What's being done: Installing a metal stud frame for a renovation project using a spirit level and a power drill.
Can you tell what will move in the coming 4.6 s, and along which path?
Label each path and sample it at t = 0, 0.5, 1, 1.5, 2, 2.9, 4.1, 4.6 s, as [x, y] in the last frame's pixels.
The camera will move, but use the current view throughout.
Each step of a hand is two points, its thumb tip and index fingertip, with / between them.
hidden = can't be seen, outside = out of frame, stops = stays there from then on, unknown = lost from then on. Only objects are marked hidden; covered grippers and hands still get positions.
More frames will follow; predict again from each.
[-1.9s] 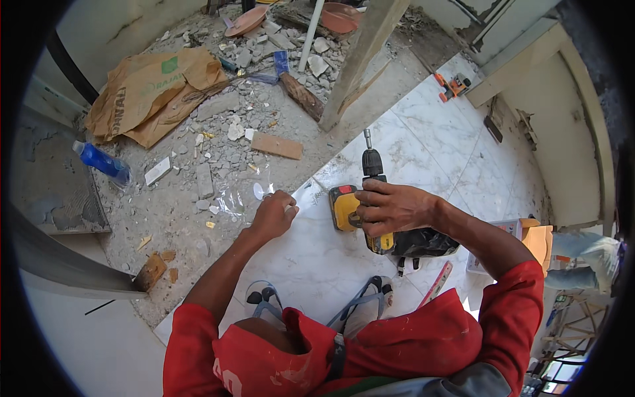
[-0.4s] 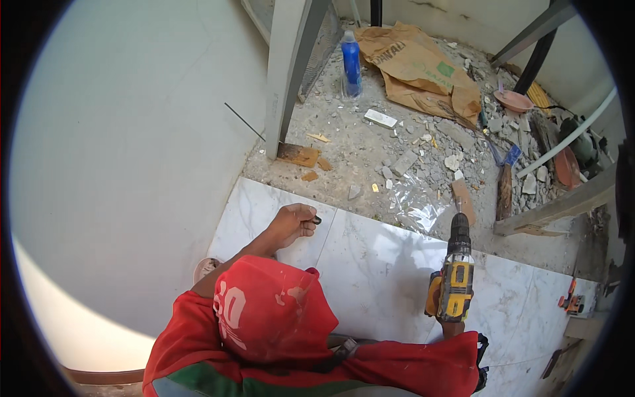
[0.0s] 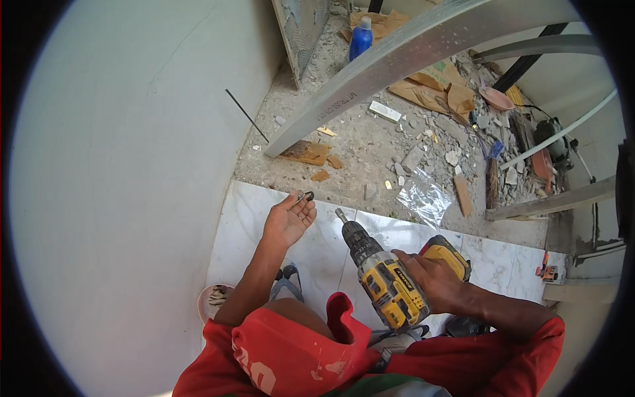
yellow and black cordless drill: [393, 283] [317, 262] [304, 254] [262, 220] [241, 222] [232, 224] [231, 238] [237, 232]
small metal screw: [300, 198] [284, 193] [282, 189] [270, 165] [271, 168] [273, 173] [277, 181] [280, 179]
left hand: [295, 191]/[301, 193] [279, 185]/[285, 186] [278, 181]/[287, 185] [237, 235]/[265, 218] [243, 229]/[258, 218] [238, 219]/[252, 221] [236, 239]/[247, 236] [250, 236]/[249, 226]
right hand: [403, 291]/[399, 246] [334, 265]/[325, 227] [319, 255]/[313, 220] [277, 233]/[284, 199] [261, 240]/[268, 217] [286, 120]/[306, 109] [279, 173]/[279, 181] [282, 172]/[280, 180]

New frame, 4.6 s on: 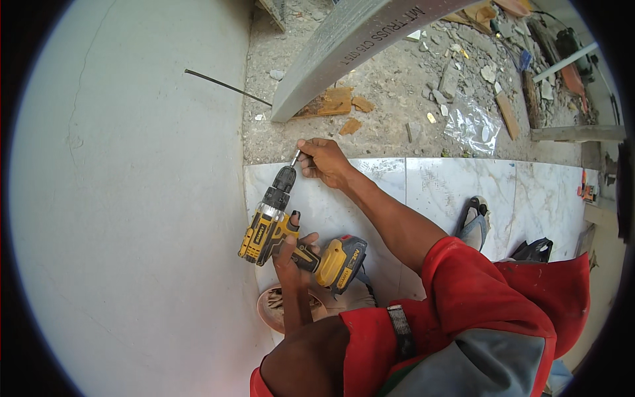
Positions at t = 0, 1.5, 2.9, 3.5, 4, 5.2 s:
yellow and black cordless drill: [273, 232] [268, 206] [272, 206] [274, 207] [273, 208] [278, 202]
small metal screw: [300, 149] [282, 135] [283, 129] stops
left hand: [290, 234]/[284, 218] [278, 199]/[280, 188] [288, 199]/[292, 196] [291, 200]/[293, 196] [292, 200]/[293, 196] [294, 196]/[298, 192]
right hand: [298, 139]/[300, 149] [281, 129]/[283, 136] [306, 70]/[325, 32] unknown

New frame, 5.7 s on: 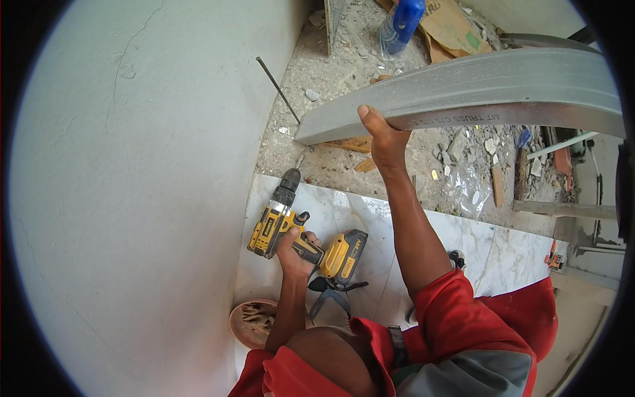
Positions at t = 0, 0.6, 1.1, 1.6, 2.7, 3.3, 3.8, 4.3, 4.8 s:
yellow and black cordless drill: [279, 226] [271, 247] [273, 252] [277, 253] [270, 219] stops
small metal screw: [314, 155] [321, 162] [325, 168] [311, 174] [305, 145] stops
left hand: [295, 227]/[298, 217] [288, 249]/[289, 232] [287, 254]/[288, 235] [290, 257]/[294, 238] [285, 223]/[287, 207] [288, 219]/[289, 205] [288, 216]/[293, 207] stops
right hand: [359, 109]/[381, 85] [310, 151]/[318, 150] [327, 170]/[327, 165] [317, 168]/[313, 167] [304, 146]/[300, 148] [306, 144]/[301, 147] [306, 143]/[305, 146] [367, 117]/[394, 96] [358, 108]/[377, 82]

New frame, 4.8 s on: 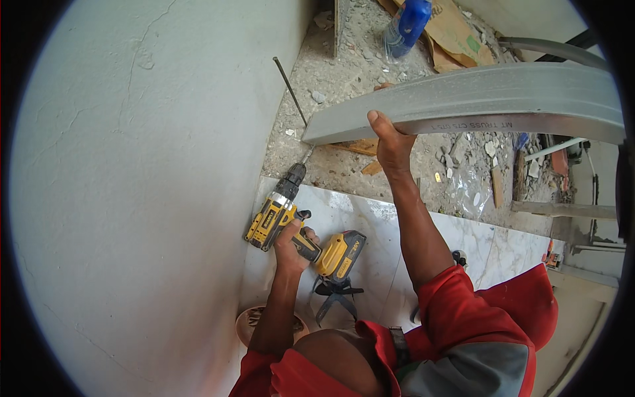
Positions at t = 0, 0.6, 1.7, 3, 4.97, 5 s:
yellow and black cordless drill: [277, 218] [278, 222] [278, 259] [276, 220] [286, 223] [286, 223]
small metal screw: [313, 148] [311, 148] [309, 180] [310, 149] stops
left hand: [297, 219]/[300, 215] [299, 220]/[300, 217] [290, 266]/[291, 241] [291, 224]/[294, 210] [305, 221]/[307, 219] [305, 221]/[306, 219]
right hand: [371, 112]/[388, 86] [373, 113]/[387, 87] [314, 172]/[311, 177] [361, 114]/[383, 86] [366, 111]/[380, 94] [366, 112]/[380, 94]

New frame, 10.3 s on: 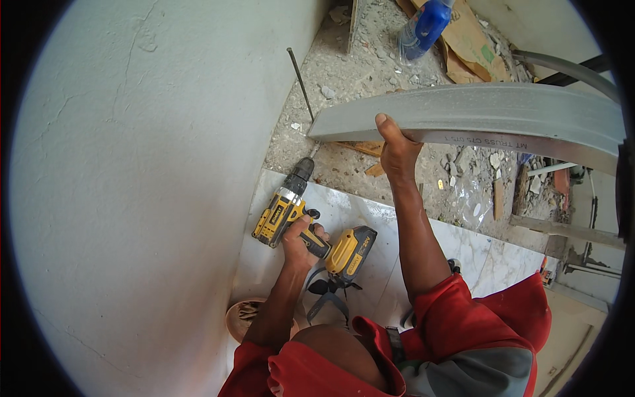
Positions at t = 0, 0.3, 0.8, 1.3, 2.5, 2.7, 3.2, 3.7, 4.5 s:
yellow and black cordless drill: [285, 215] [286, 213] [285, 213] [283, 214] [282, 212] [282, 214] [288, 216] [289, 219] [278, 258]
left hand: [306, 214]/[309, 211] [307, 214]/[310, 211] [298, 209]/[303, 203] [293, 207]/[300, 205] [296, 209]/[296, 203] [296, 210]/[297, 205] [294, 210]/[302, 206] [303, 208]/[308, 206] [284, 256]/[295, 244]
right hand: [380, 114]/[398, 95] [380, 114]/[397, 94] [381, 111]/[396, 95] [377, 112]/[393, 98] [376, 112]/[389, 99] [374, 111]/[388, 98] [373, 113]/[389, 98] [371, 113]/[388, 98] [362, 143]/[365, 139]

